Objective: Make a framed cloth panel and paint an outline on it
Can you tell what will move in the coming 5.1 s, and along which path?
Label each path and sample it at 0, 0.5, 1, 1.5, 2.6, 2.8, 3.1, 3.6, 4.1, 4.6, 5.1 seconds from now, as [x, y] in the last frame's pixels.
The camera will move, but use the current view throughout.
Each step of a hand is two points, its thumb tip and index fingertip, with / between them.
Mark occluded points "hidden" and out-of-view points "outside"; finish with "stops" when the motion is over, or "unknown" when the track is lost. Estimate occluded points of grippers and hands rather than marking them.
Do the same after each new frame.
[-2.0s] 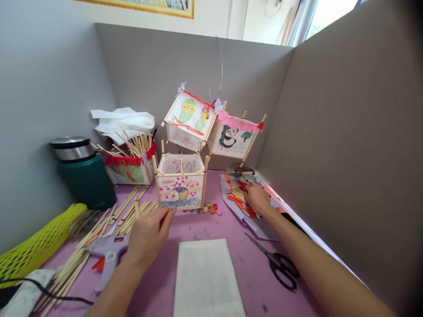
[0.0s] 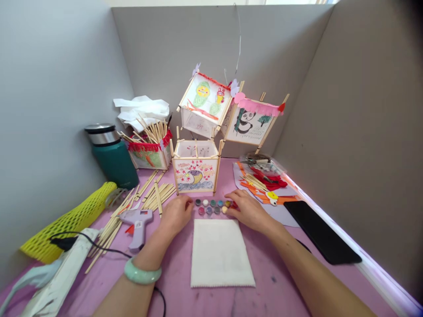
left hand: [191, 204]/[193, 204] [193, 205]/[196, 202] [201, 208]/[202, 207] [201, 207]/[202, 203] [210, 209]/[213, 209] [213, 210]/[215, 205] [215, 208]/[215, 204] [219, 206]/[218, 208] [218, 203]/[214, 222] stops
right hand: [227, 208]/[225, 198] [228, 206]/[228, 203] [229, 208]/[227, 207] [225, 207]/[224, 207] [214, 213]/[215, 208] [216, 211]/[214, 206] [217, 211]/[211, 203] [219, 208]/[212, 200] [221, 209]/[212, 200] [223, 206]/[215, 206] [220, 208]/[212, 205]

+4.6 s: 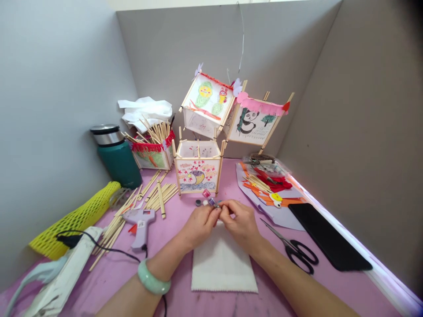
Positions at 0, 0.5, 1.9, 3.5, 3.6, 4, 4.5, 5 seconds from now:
left hand: [219, 208]/[217, 223] [219, 206]/[214, 224] [221, 209]/[216, 224] [223, 211]/[219, 225] [220, 206]/[216, 220] [219, 206]/[217, 209] [205, 210]/[205, 204] [203, 211]/[208, 206]

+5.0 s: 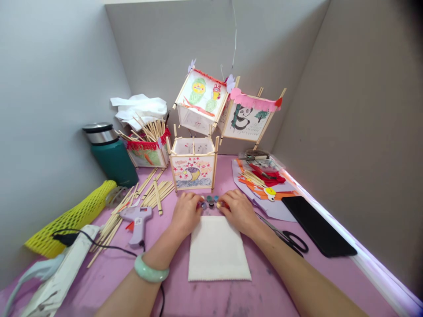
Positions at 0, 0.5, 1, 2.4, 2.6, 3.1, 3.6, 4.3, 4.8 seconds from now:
left hand: [200, 207]/[204, 202] [205, 207]/[208, 196] [208, 207]/[211, 201] [204, 206]/[206, 203] [208, 208]/[207, 202] [209, 207]/[207, 205] [208, 206]/[207, 204] [201, 194]/[202, 197] [179, 185]/[169, 175]
right hand: [221, 205]/[219, 204] [219, 202]/[214, 199] [216, 207]/[212, 200] [216, 203]/[213, 202] [216, 202]/[213, 201] [216, 198]/[215, 204] [217, 197]/[216, 202] [246, 182]/[242, 190] [224, 187]/[220, 181]

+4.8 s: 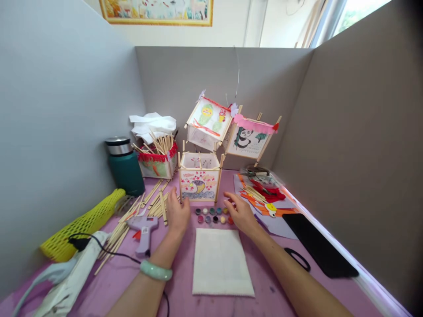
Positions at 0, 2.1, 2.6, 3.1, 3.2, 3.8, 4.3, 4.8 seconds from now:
thin blue paintbrush: hidden hidden hidden hidden [234, 176] [248, 200] [244, 204] [241, 206]
left hand: [185, 197]/[176, 186] [188, 202]/[187, 188] [192, 205]/[194, 191] [181, 198]/[176, 187] [179, 199]/[174, 188] [183, 200]/[182, 193] [204, 216]/[203, 214] [202, 217]/[203, 216]

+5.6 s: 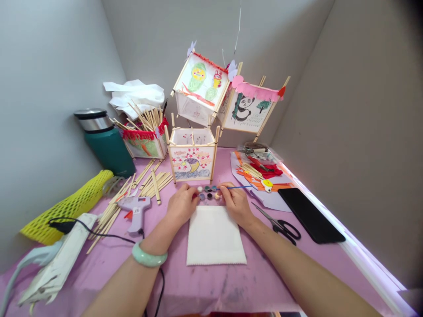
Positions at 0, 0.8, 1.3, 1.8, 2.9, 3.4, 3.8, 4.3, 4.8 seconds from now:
thin blue paintbrush: [233, 188] [232, 188] [230, 189] [230, 191] [238, 191] [237, 201] [235, 200] [236, 205] [235, 200]
left hand: [197, 197]/[198, 195] [197, 197]/[199, 196] [197, 197]/[198, 195] [197, 197]/[198, 195] [198, 203]/[198, 192] [195, 198]/[192, 194] [196, 207]/[196, 208] [197, 203]/[197, 205] [195, 200]/[195, 204]
right hand: [222, 187]/[216, 190] [221, 188]/[215, 193] [221, 189]/[216, 196] [222, 191]/[216, 191] [228, 190]/[222, 196] [230, 197]/[226, 206] [229, 196]/[225, 204] [228, 202]/[224, 211] [229, 197]/[226, 205]

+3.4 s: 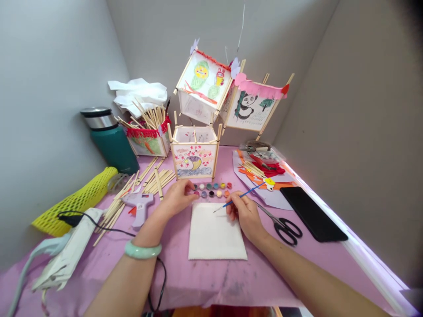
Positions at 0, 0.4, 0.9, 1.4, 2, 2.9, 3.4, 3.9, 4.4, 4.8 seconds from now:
thin blue paintbrush: [238, 198] [236, 197] [237, 202] [236, 197] [241, 204] [236, 208] stops
left hand: [196, 195]/[194, 192] [198, 204]/[198, 205] [198, 200]/[198, 202] stops
right hand: [232, 194]/[227, 203] [230, 193]/[227, 201] [229, 199]/[225, 208] [230, 194]/[227, 202] [228, 204]/[225, 212] [225, 209]/[221, 217] stops

